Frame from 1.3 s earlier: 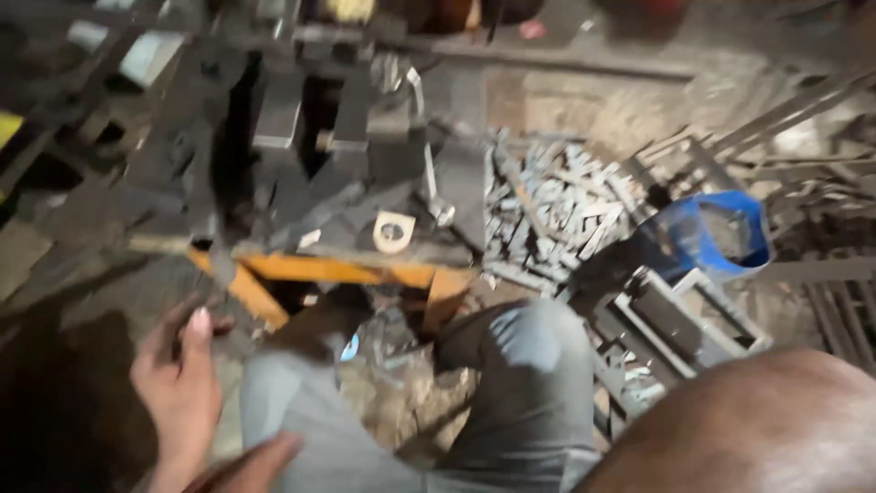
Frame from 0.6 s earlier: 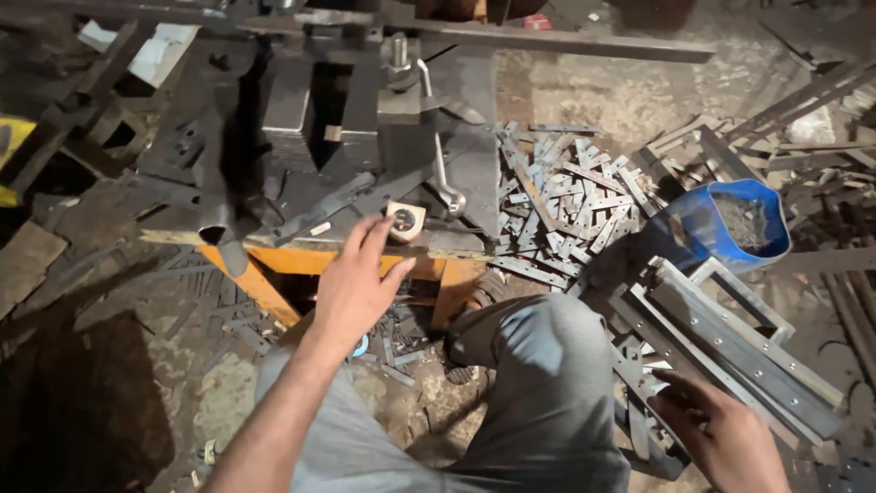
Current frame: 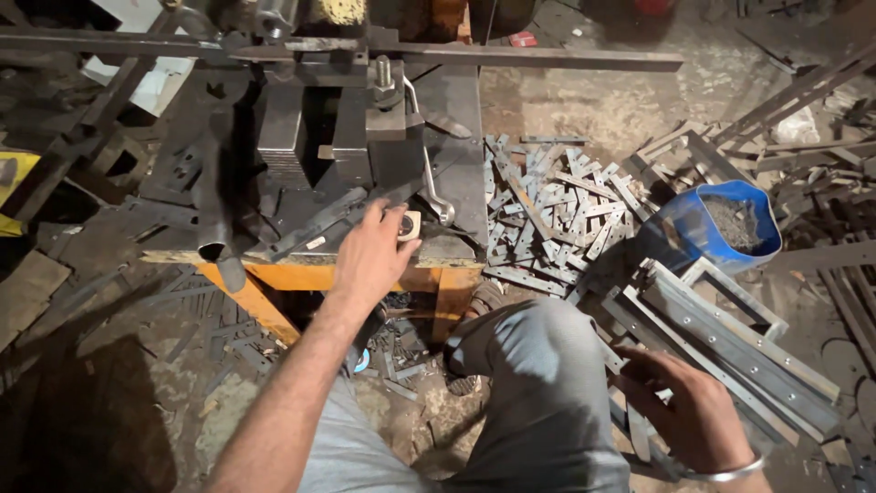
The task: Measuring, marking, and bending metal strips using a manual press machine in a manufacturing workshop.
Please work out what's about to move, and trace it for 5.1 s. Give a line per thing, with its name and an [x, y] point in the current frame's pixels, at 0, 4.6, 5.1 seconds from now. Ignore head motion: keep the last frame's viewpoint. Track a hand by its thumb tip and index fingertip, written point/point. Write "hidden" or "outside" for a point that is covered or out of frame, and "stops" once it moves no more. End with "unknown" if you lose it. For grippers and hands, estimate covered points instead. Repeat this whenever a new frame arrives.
right hand: [620, 382]/[620, 349] [610, 444]/[676, 450] [611, 446]/[676, 452]

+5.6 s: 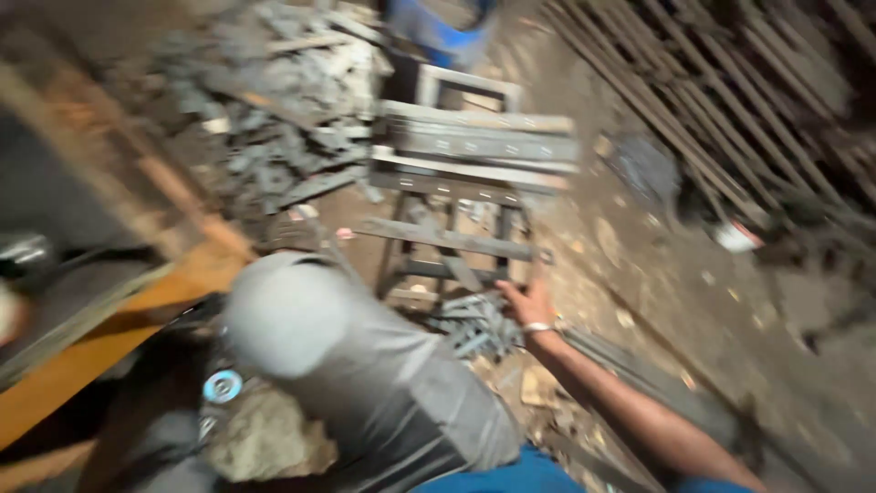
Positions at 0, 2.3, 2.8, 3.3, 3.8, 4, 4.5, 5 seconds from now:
flat grey metal strip with holes: [472, 168] [489, 190] [254, 169] [19, 40] outside outside outside outside
right hand: [500, 285]/[537, 255] [500, 208]/[501, 205] [269, 193]/[234, 181] outside outside outside outside outside

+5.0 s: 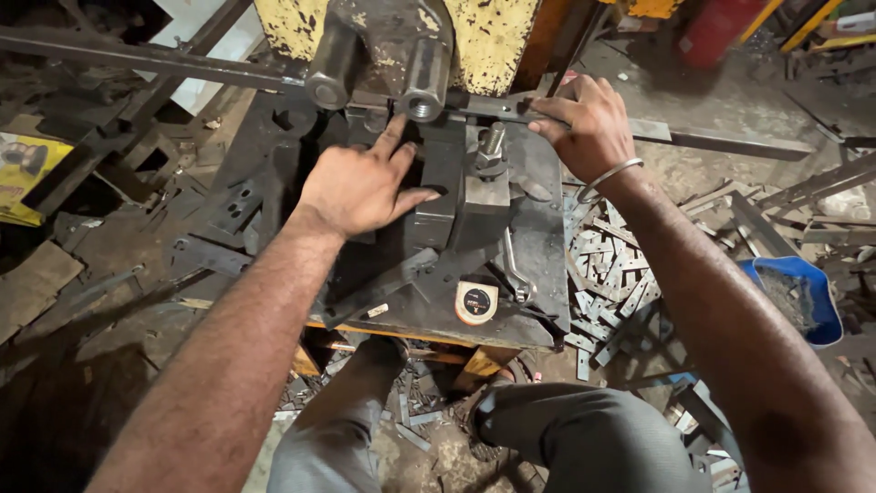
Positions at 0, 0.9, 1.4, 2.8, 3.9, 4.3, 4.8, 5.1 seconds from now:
flat grey metal strip with holes: [541, 114] [541, 116] [539, 122] [542, 118] [615, 161] [583, 146] [549, 120] [541, 119]
left hand: [431, 199]/[407, 148] [432, 197]/[394, 155] [423, 214]/[405, 171] [425, 204]/[395, 174] [418, 202]/[393, 174] [426, 207]/[412, 160] [428, 205]/[410, 158] [427, 207]/[405, 155]
right hand: [533, 130]/[536, 103] [529, 130]/[536, 106] [524, 136]/[533, 114] [560, 123]/[534, 106] [620, 181]/[622, 142] [587, 170]/[580, 141] [535, 135]/[536, 107] [525, 134]/[533, 109]

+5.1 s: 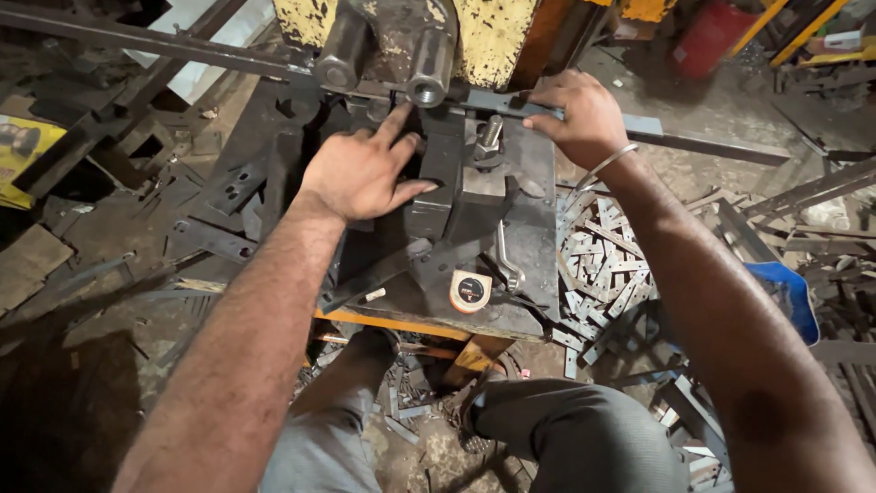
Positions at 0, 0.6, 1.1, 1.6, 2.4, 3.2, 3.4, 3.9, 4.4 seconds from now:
flat grey metal strip with holes: [541, 110] [541, 106] [538, 107] [536, 107] [537, 113] [676, 281] [667, 319] [618, 300] [601, 256]
left hand: [429, 189]/[409, 138] [429, 178]/[381, 159] [424, 183]/[391, 155] [425, 181]/[396, 162] [423, 182]/[391, 166] [414, 176]/[393, 161] [390, 209]/[387, 203] [493, 354]/[481, 315] [514, 268]/[528, 205]
right hand: [526, 124]/[534, 99] [521, 120]/[525, 96] [519, 117]/[525, 95] [519, 120]/[527, 102] [523, 130]/[528, 98] [682, 304]/[710, 273] [677, 343]/[704, 311] [571, 310]/[543, 305] [603, 280]/[614, 239]

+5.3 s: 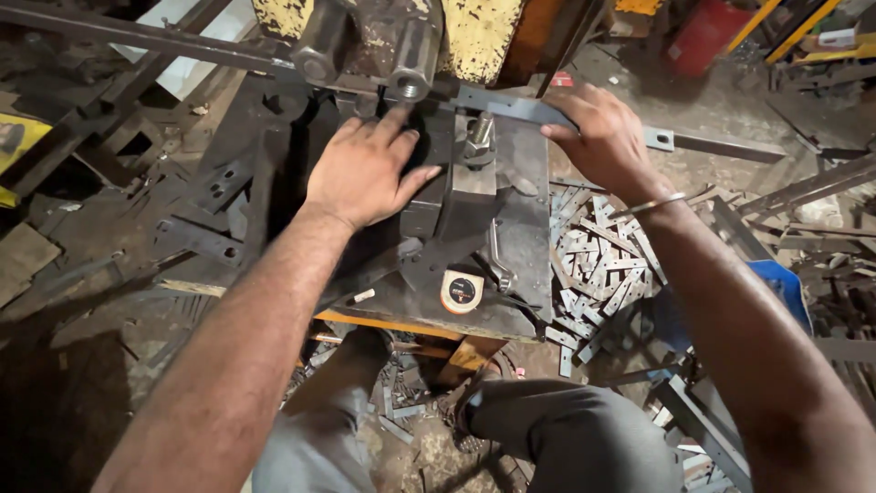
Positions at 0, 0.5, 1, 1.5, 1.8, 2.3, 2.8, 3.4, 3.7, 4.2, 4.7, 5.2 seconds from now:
flat grey metal strip with holes: [550, 115] [536, 110] [530, 108] [531, 109] [534, 106] [535, 103] [525, 113] [521, 112] [523, 113] [560, 131] [651, 213] [615, 157]
left hand: [434, 173]/[411, 137] [429, 159]/[397, 129] [428, 150]/[387, 139] [427, 152]/[385, 142] [428, 153]/[386, 141] [431, 148]/[387, 139] [417, 177]/[390, 164] [421, 177]/[388, 162] [424, 179]/[390, 163] [421, 178]/[386, 162] [422, 173]/[388, 158] [420, 177]/[395, 151]
right hand: [539, 134]/[550, 101] [528, 122]/[538, 98] [520, 117]/[517, 95] [512, 121]/[515, 103] [515, 117]/[518, 98] [508, 114]/[516, 95] [501, 122]/[509, 104] [498, 121]/[507, 105] [500, 127]/[507, 95] [571, 134]/[539, 118] [647, 207]/[648, 197] [618, 192]/[637, 139]

